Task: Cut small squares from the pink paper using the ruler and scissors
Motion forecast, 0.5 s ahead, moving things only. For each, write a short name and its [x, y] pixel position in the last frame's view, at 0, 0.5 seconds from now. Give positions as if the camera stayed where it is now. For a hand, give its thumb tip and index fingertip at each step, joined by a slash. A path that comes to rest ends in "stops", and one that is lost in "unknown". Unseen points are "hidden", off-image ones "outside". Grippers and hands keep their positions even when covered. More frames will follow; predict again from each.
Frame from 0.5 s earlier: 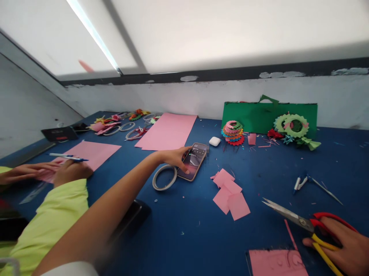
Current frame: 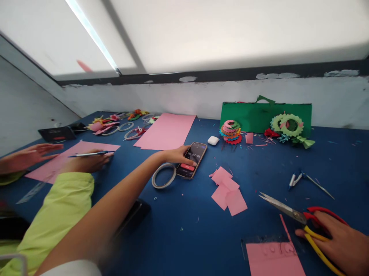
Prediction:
left hand: [195, 164]/[195, 148] [204, 159]/[193, 147]

